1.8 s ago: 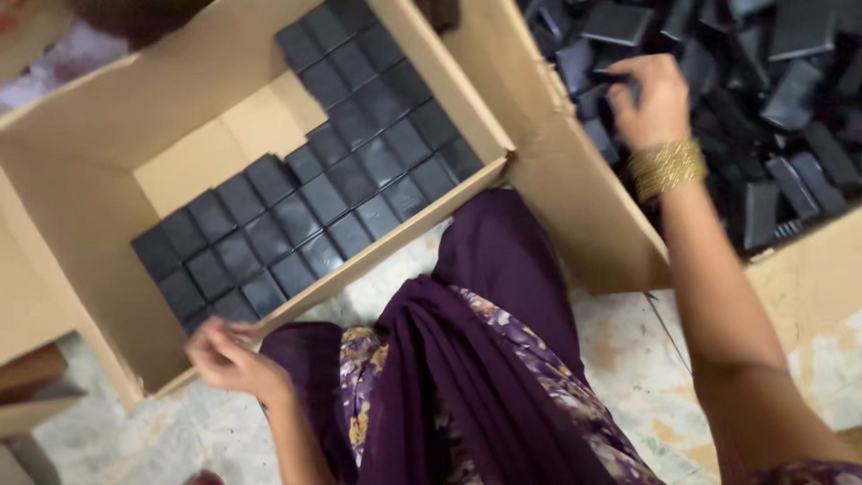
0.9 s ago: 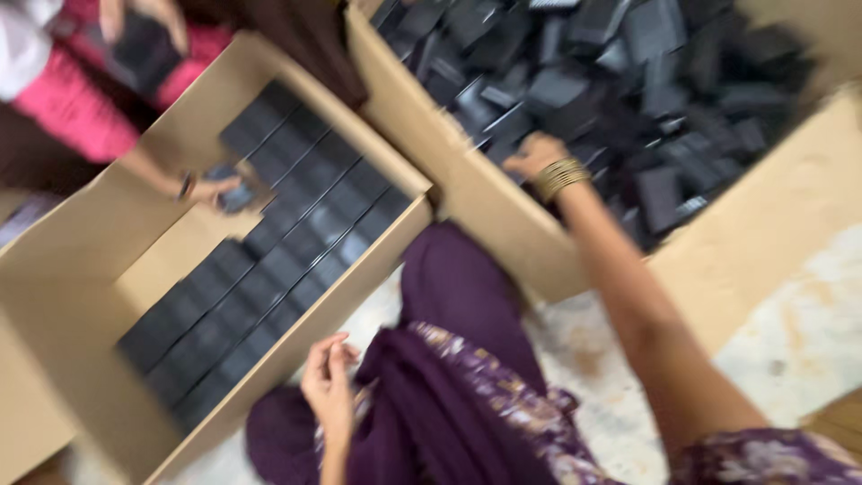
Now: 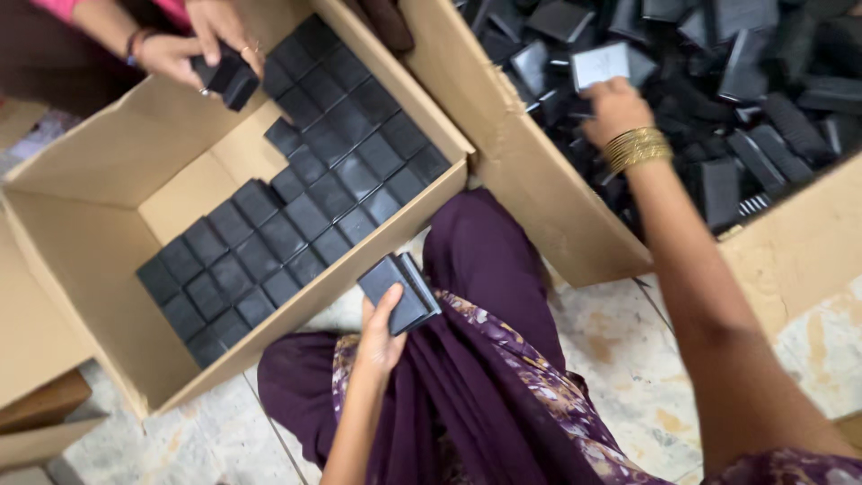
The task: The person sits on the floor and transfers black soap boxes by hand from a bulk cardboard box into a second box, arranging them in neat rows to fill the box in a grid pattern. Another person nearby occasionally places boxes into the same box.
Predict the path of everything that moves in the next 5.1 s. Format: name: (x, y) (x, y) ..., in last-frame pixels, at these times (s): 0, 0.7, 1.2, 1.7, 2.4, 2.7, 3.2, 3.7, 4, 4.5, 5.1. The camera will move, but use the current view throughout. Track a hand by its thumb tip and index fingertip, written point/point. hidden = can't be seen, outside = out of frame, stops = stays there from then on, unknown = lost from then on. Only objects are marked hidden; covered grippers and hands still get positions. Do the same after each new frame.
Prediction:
small stack of black soap boxes: (400, 292) (302, 362) (271, 371) (253, 264) (268, 180) stops
black soap box: (601, 69) (337, 153) (289, 160) (262, 169) hidden hidden hidden hidden hidden hidden hidden
black soap box: hidden hidden hidden (249, 225) (256, 196) (299, 159) (295, 166) stops
left hand: (396, 287)/(398, 267) (276, 372)/(289, 349) (229, 375)/(235, 347) (207, 280)/(206, 271) (238, 250)/(218, 251) (226, 298)/(208, 293) (228, 303)/(218, 296) (218, 316)/(208, 311) (267, 319)/(244, 310) (335, 273)/(316, 256) (429, 291)/(456, 255)
right hand: (580, 128)/(581, 99) (346, 159)/(345, 123) (280, 185)/(268, 156) (257, 216)/(253, 203) (272, 205)/(266, 180) (313, 164)/(294, 130) (289, 186)/(243, 167) (460, 166)/(432, 138) (653, 122)/(675, 63) (643, 115)/(697, 38) (523, 214)/(533, 171)

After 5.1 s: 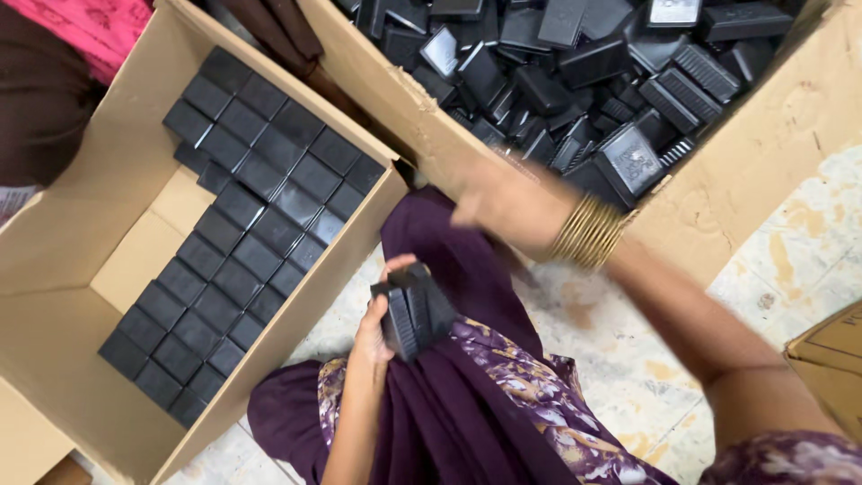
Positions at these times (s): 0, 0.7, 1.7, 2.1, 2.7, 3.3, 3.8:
stack of black soap boxes: (415, 310) (392, 291) (418, 283) (426, 285) (434, 278) (439, 271) (172, 292)
left hand: (391, 305)/(417, 259) (356, 286)/(370, 253) (378, 264)/(382, 244) (382, 263)/(386, 244) (378, 263)/(397, 236) (350, 292)/(348, 267) outside
right hand: (469, 205)/(469, 160) (525, 110)/(562, 58) (427, 314)/(427, 263) (453, 307)/(448, 274) (439, 328)/(446, 261) (446, 323)/(428, 219) (175, 326)/(111, 264)

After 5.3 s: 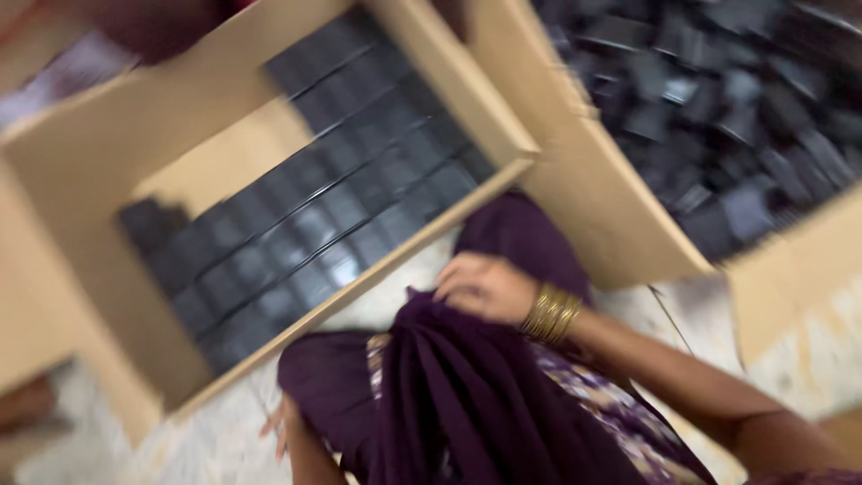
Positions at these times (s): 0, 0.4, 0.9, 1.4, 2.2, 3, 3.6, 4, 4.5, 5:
stack of black soap boxes: hidden hidden (589, 106) (538, 143) (439, 298) (437, 299) (426, 294) (479, 257) (537, 256) (556, 280)
left hand: (257, 433)/(235, 457) (275, 393)/(240, 403) (371, 296)/(349, 279) (505, 211)/(479, 177) (429, 284)/(430, 273) (425, 284)/(427, 275) (417, 280)/(417, 269) (467, 245)/(459, 230) (484, 231)/(500, 225) (504, 240)/(537, 225)
right hand: (449, 294)/(438, 285) (628, 88)/(655, 57) (576, 120)/(613, 86) (577, 133)/(574, 110) (615, 105)/(628, 61) (683, 14)/(724, 46) unknown

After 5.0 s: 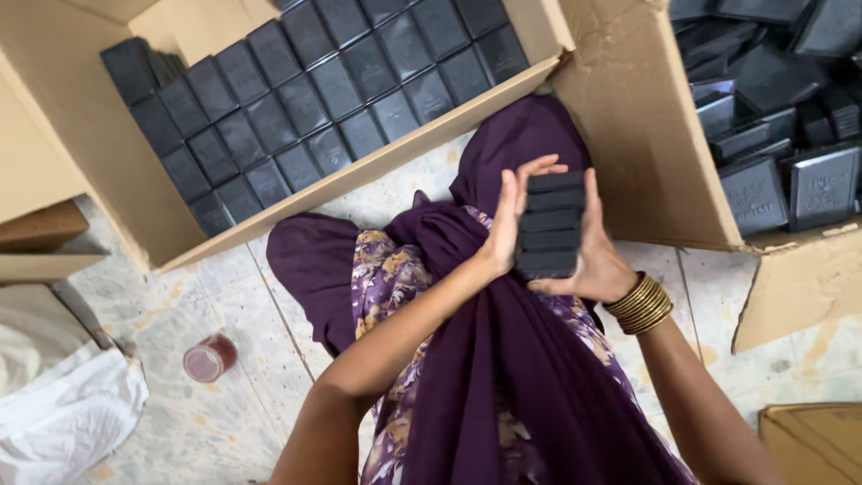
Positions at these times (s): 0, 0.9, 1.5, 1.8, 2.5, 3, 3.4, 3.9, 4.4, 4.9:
stack of black soap boxes: (551, 225) outside (149, 44) (157, 52) stops
stack of black soap boxes: hidden hidden hidden hidden hidden hidden (765, 173) (752, 142) (519, 250) (494, 262)
left hand: (501, 170)/(551, 157) (233, 298)/(204, 314) (259, 286)/(236, 303) (243, 287)/(222, 303) (270, 261)/(244, 255) (365, 206)/(346, 182) (417, 207)/(414, 183) (534, 218)/(535, 161) (511, 238)/(562, 210) (489, 277)/(509, 227)
right hand: (530, 286)/(593, 171) outside (104, 81)/(184, 62) (81, 65)/outside (812, 51)/outside (754, 75)/(813, 22) (733, 193)/(770, 137) (707, 173)/(764, 132) (753, 161)/(845, 103) (855, 137)/outside

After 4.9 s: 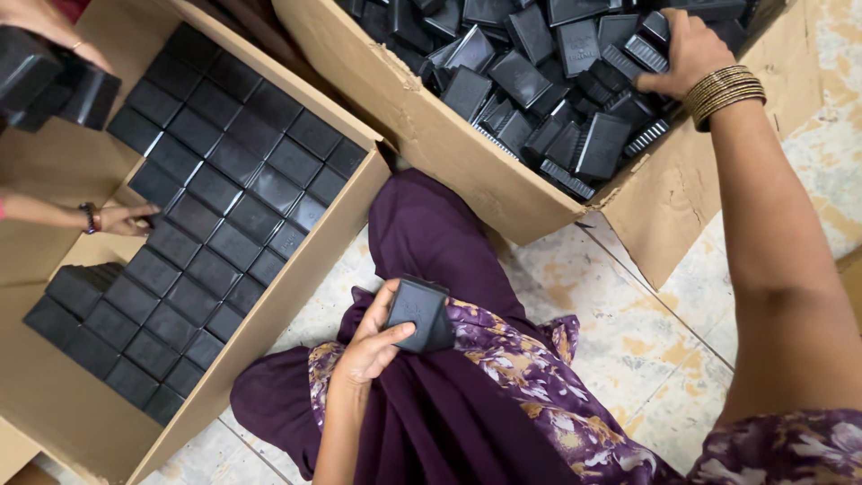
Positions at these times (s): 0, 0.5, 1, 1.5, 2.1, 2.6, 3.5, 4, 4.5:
stack of black soap boxes: (420, 317) (420, 320) (435, 239) (440, 275) (359, 223) (2, 251) (93, 266) stops
left hand: (414, 332)/(417, 281) (421, 324)/(412, 272) (395, 254)/(383, 213) (374, 266)/(409, 225) (258, 382)/(245, 392) (211, 474)/outside (225, 465)/outside (231, 449)/(223, 470) (255, 423)/(235, 425)
right hand: (636, 86)/(670, 14) (630, 71)/outside (476, 251)/(481, 190) (454, 339)/(449, 220) (370, 263)/(337, 172) outside (10, 315)/outside (396, 243)/(382, 225) (517, 69)/(571, 13)

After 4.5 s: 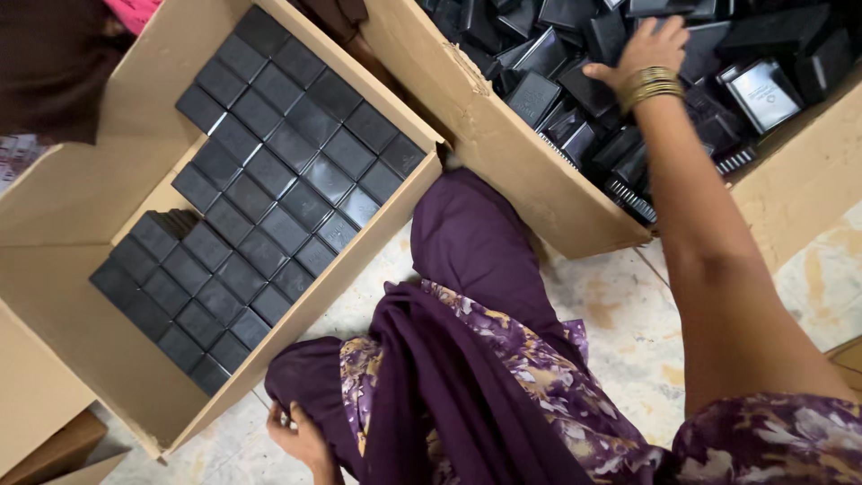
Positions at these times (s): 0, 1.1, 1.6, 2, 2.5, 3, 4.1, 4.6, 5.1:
stack of black soap boxes: hidden hidden (589, 59) (515, 167) (406, 328) (343, 355) (351, 383) (359, 388) (355, 391)
small stack of black soap boxes: hidden hidden hidden hidden hidden (601, 100) hidden hidden (177, 188)
left hand: (290, 399)/(271, 399) (332, 348)/(313, 333) (340, 338)/(325, 323) (401, 285)/(376, 254) (389, 323)/(385, 282) (311, 361)/(327, 316) (324, 394)/(335, 355) (332, 401)/(343, 363) (328, 401)/(339, 367)
right hand: (588, 69)/(657, 14) (539, 126)/(550, 72) (559, 76)/(626, 30) unknown

